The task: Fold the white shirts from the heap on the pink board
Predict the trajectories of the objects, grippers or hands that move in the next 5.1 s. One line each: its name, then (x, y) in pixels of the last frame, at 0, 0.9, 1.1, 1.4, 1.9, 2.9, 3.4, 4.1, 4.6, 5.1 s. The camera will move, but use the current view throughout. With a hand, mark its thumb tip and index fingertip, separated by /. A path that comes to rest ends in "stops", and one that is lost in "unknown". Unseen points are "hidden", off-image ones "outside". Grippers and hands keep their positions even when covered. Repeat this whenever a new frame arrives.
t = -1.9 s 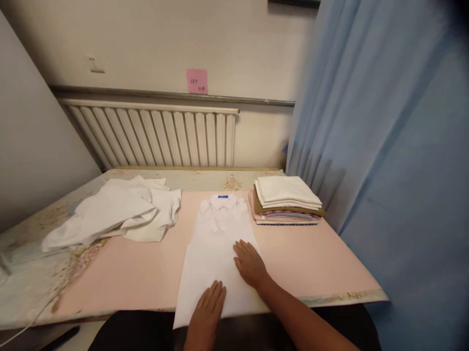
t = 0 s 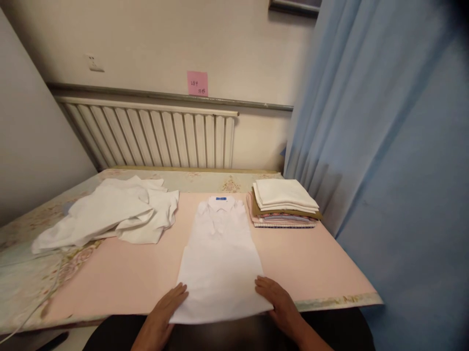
white collared shirt with blue label: (221, 258) (225, 288) (226, 280) (225, 258) (224, 247) (223, 254) stops
right hand: (265, 302)/(255, 288) (291, 323)/(275, 311) (289, 303)/(276, 299) (262, 235)/(263, 243) (252, 229)/(252, 233) (264, 262)/(262, 254) (265, 261)/(263, 252) (241, 255)/(236, 244) (241, 252)/(237, 241) (241, 252)/(239, 241)

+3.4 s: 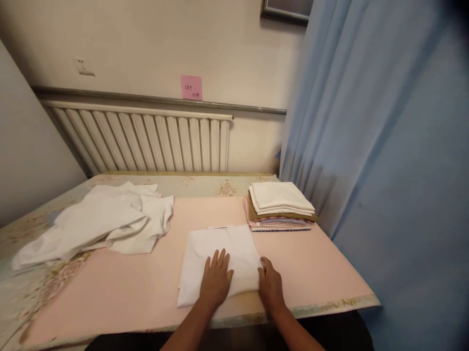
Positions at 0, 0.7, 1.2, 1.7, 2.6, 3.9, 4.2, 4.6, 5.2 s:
left hand: (229, 270)/(231, 255) (228, 271)/(231, 254) (228, 270)/(229, 254) (204, 269)/(201, 254) (214, 241)/(212, 230) (208, 256)/(207, 244) (208, 256)/(206, 244) (206, 259)/(203, 246) (230, 272)/(230, 256)
right hand: (263, 267)/(261, 258) (239, 262)/(233, 251) (239, 259)/(234, 248) (239, 258)/(236, 247) (239, 258)/(236, 246) (236, 241)/(239, 232) (246, 247)/(249, 238) (251, 255)/(251, 244) (252, 255)/(251, 245)

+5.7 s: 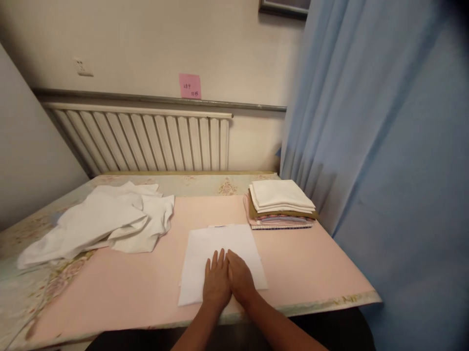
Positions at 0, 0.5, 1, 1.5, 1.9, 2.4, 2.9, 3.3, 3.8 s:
white collared shirt with blue label: (221, 259) (221, 259) (221, 259) (223, 260) (221, 260) (216, 243) (270, 179) (281, 177) (279, 192)
left hand: (226, 270)/(229, 254) (227, 270)/(229, 256) (209, 271)/(207, 255) (191, 263)/(186, 262) (196, 254)/(193, 260) (195, 226)/(196, 225) (253, 174)/(251, 169) (264, 171)/(262, 167) (261, 189)/(258, 188)
right hand: (233, 263)/(228, 251) (235, 270)/(229, 258) (244, 272)/(239, 259) (257, 255)/(256, 250) (248, 247)/(247, 252) (244, 224)/(241, 219) (293, 169)/(291, 165) (303, 170)/(301, 166) (302, 187)/(302, 184)

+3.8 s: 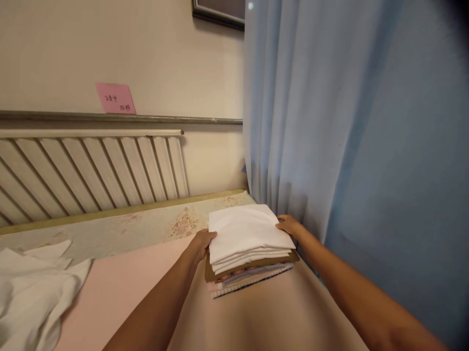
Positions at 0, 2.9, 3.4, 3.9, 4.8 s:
off-white shirt: (20, 297) outside outside outside outside
left hand: (220, 234)/(218, 231) outside outside outside outside

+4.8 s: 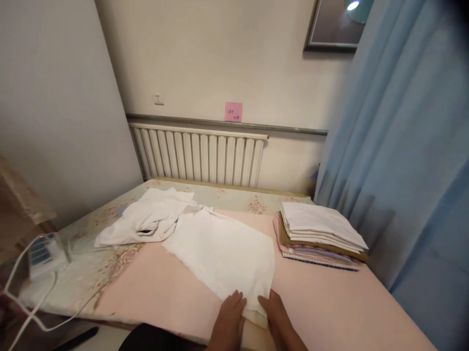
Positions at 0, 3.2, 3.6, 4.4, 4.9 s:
off-white shirt: (226, 255) (228, 283) (234, 287) (226, 284) (223, 282)
left hand: (239, 316)/(246, 301) (210, 286)/(210, 272) stops
right hand: (257, 298)/(254, 292) (343, 306)/(339, 305) (346, 309)/(344, 308) (365, 333)/(363, 332) (299, 272)/(296, 260)

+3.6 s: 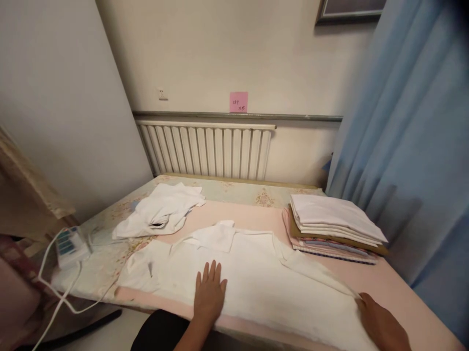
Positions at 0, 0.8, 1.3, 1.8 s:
off-white shirt: (243, 278) (236, 275) (232, 272) (232, 272)
right hand: (360, 301)/(357, 300) (381, 326)/(379, 325) (310, 264)/(306, 252) (325, 242)/(322, 241)

